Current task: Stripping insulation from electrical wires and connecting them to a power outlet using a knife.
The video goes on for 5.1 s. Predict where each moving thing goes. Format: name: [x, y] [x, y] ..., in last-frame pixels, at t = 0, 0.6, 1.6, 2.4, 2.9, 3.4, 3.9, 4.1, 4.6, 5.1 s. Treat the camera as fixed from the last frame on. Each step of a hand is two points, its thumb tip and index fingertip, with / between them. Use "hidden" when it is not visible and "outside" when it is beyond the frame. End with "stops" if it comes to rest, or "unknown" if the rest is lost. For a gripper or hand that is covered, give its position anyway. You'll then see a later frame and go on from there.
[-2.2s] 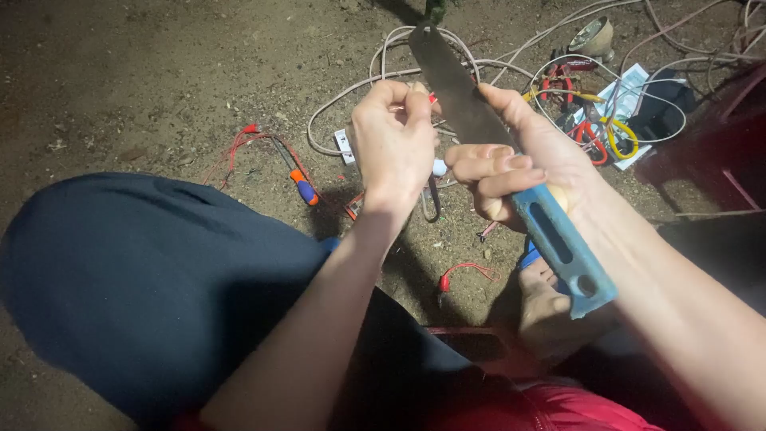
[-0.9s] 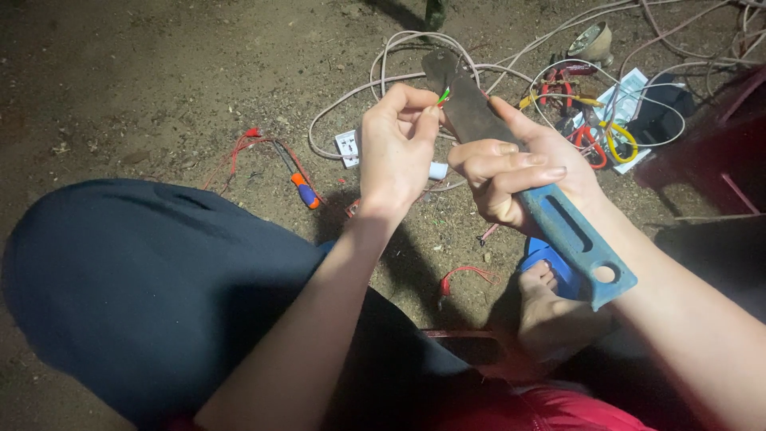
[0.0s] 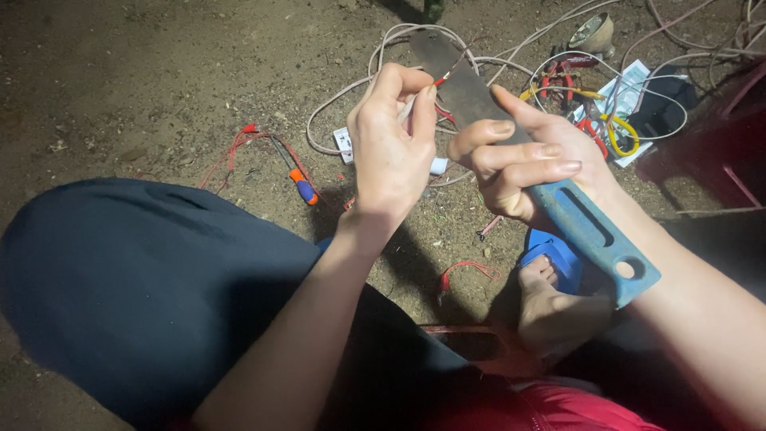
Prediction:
knife with blue handle: [534, 170] [538, 170] [717, 86] [589, 100] [529, 134] [545, 136] [551, 138] [549, 139] [537, 137] [517, 138]
grey cable with red and green wires: [426, 90] [428, 96] [456, 49] [454, 32] [434, 58] [429, 52] [431, 58] [431, 58] [425, 63] [424, 75]
left hand: [424, 91]/[427, 90] [431, 94]/[434, 94] [366, 77]/[377, 88] [323, 139]/[331, 132] [448, 58]/[438, 65] [444, 48]/[444, 41] [448, 55]/[451, 49] [446, 59]/[450, 52] [435, 62]/[438, 54] [435, 75]/[438, 70]
right hand: [493, 89]/[512, 130] [489, 93]/[514, 124] [717, 6]/outside [578, 11]/[533, 19] [499, 44]/[514, 108] [514, 44]/[538, 96] [505, 57]/[540, 100] [505, 58]/[537, 104] [491, 51]/[512, 109] [486, 53]/[501, 123]

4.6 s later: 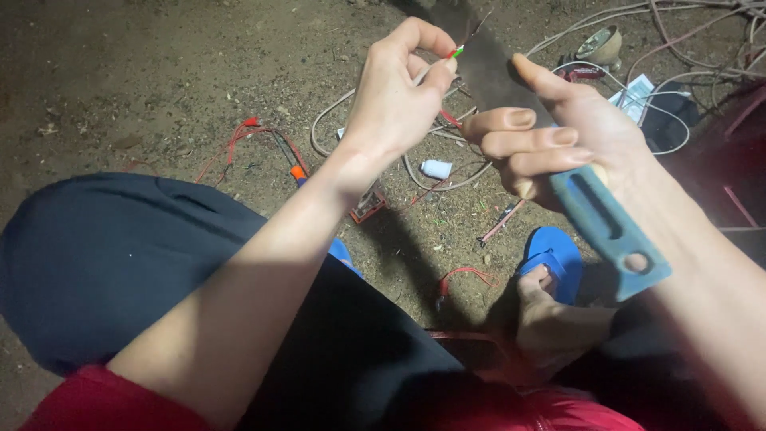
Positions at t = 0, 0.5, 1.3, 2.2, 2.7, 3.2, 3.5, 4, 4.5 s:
knife with blue handle: [551, 146] [529, 146] [542, 159] [557, 158] [557, 158] [557, 159] [554, 160] [549, 161] [545, 163]
grey cable with red and green wires: [438, 65] [437, 77] [443, 88] [454, 81] [452, 76] [450, 82] [449, 81] [448, 81] [449, 88]
left hand: [449, 64]/[452, 57] [448, 77]/[451, 73] [451, 93]/[460, 81] [461, 87]/[469, 72] [464, 84]/[470, 70] [452, 93]/[465, 72] [461, 88]/[464, 72] stops
right hand: [509, 57]/[528, 117] [502, 59]/[515, 130] [512, 72]/[525, 133] [529, 78]/[549, 117] [519, 76]/[543, 122] [519, 74]/[546, 124] [520, 79]/[544, 125] [514, 82]/[536, 135] [519, 78]/[533, 136]

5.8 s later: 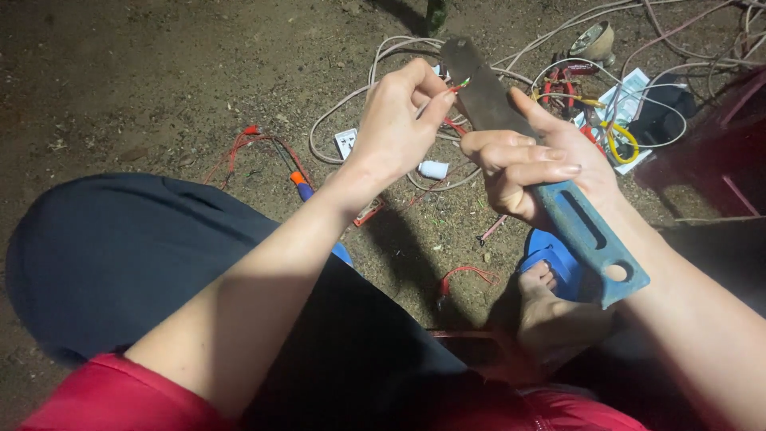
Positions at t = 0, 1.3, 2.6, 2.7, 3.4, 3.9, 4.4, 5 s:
knife with blue handle: [536, 168] [531, 169] [505, 168] [509, 166] [525, 155] [551, 119] [486, 148] [489, 143]
grey cable with red and green wires: [445, 93] [431, 84] [430, 101] [432, 98] [434, 80] [375, 135] [420, 64] [424, 59]
left hand: [450, 95]/[445, 104] [432, 82]/[435, 91] [428, 97]/[430, 111] [431, 97]/[433, 108] [426, 77]/[430, 91] [400, 9]/[410, 37] [422, 70]/[434, 63] [431, 53]/[435, 62]
right hand: [506, 90]/[530, 139] [504, 86]/[528, 147] [474, 91]/[496, 140] [479, 91]/[498, 136] [502, 81]/[453, 88] [557, 13]/[494, 36] [445, 88]/[444, 39] [459, 83]/[446, 35]

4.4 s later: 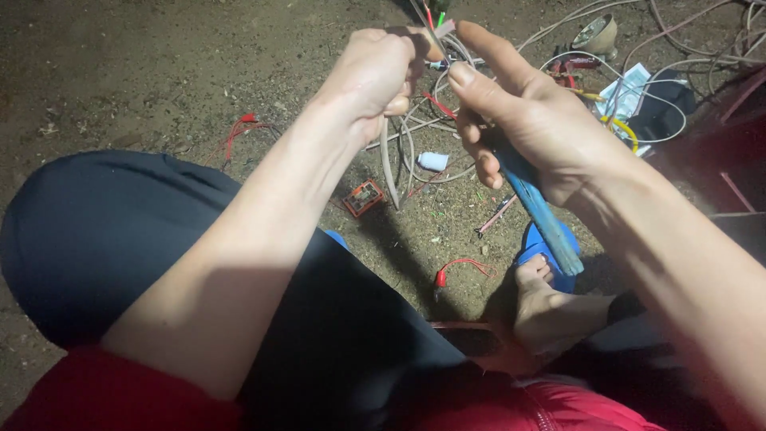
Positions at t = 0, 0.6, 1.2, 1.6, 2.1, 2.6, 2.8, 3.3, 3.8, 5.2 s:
knife with blue handle: [493, 138] [497, 133] [488, 133] [488, 140] [486, 144] [484, 122] [487, 122] [489, 120] [490, 119] [488, 113]
grey cable with red and green wires: [426, 50] [431, 46] [431, 51] [436, 62] [446, 76] [451, 62] [454, 59] [453, 58] [451, 55] [453, 74]
left hand: [428, 57]/[441, 50] [438, 40]/[442, 49] [450, 35]/[415, 53] [432, 63]/[453, 67] [447, 81]/[465, 89] [439, 62]/[472, 66] [448, 64]/[475, 64] [452, 63]/[460, 62] [452, 60]/[455, 65] [450, 64]/[432, 71]
right hand: [454, 74]/[452, 24] [469, 69]/[455, 20] [455, 76]/[448, 32] [455, 83]/[457, 49] [452, 94]/[464, 66] [445, 72]/[472, 47] [450, 76]/[474, 44] [455, 74]/[474, 42] [458, 76]/[472, 46] [454, 76]/[478, 60]

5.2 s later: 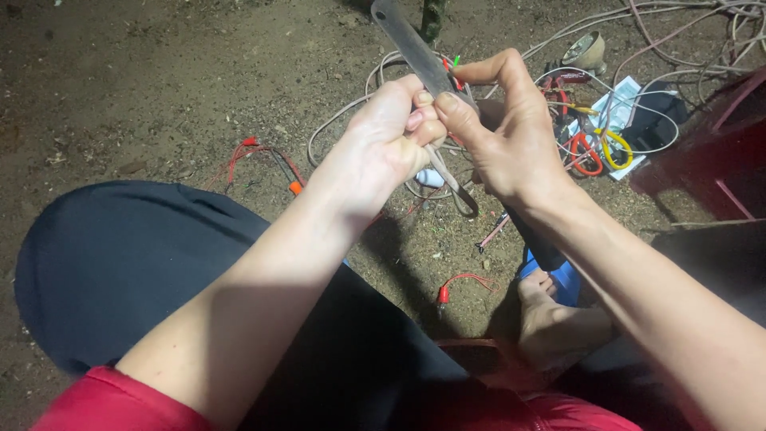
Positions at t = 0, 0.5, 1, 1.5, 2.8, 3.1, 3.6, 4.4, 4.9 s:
knife with blue handle: [472, 134] [474, 135] [474, 142] [476, 152] [472, 142] [470, 145] [467, 154] [479, 131] [474, 137]
grey cable with red and green wires: [440, 96] [442, 96] [436, 86] [434, 88] [425, 87] [423, 93] [419, 100] [431, 74] [426, 82]
left hand: [437, 87]/[420, 94] [436, 91]/[424, 84] [431, 75]/[414, 79] [427, 78]/[405, 81] [410, 93]/[413, 69] [411, 102]/[407, 91] [410, 112]/[421, 93] [426, 68]/[422, 63] [419, 72]/[416, 78]
right hand: [438, 101]/[460, 85] [442, 97]/[464, 84] [442, 105]/[454, 72] [444, 98]/[439, 67] [431, 96]/[430, 64] [431, 103]/[432, 69] [424, 103]/[424, 79] [436, 89]/[445, 53] [432, 93]/[440, 77]

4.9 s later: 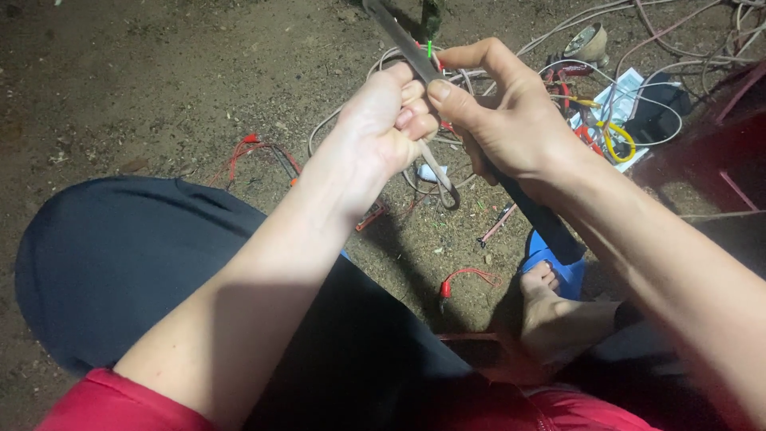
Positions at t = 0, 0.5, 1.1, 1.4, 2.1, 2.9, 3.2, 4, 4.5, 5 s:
knife with blue handle: [475, 132] [471, 135] [468, 134] [461, 135] [490, 130] [522, 125] [520, 128] [521, 121] [528, 121] [536, 121]
grey cable with red and green wires: [426, 77] [424, 83] [422, 80] [416, 88] [432, 73] [407, 66] [422, 60] [426, 56] [425, 61] [423, 62]
left hand: [420, 67]/[416, 73] [414, 84]/[409, 87] [407, 87]/[409, 85] [406, 91]/[402, 84] [433, 75]/[434, 68] [424, 50]/[426, 52] [436, 49]/[435, 47] [431, 48]/[435, 46] [426, 57]/[432, 53] [421, 53]/[427, 55]
right hand: [432, 88]/[441, 72] [429, 100]/[435, 79] [423, 91]/[435, 76] [415, 89]/[430, 78] [443, 69]/[448, 66] [501, 16]/[506, 80] [499, 18]/[498, 84] [485, 31]/[497, 83] [483, 48]/[504, 81] [492, 54]/[513, 83]

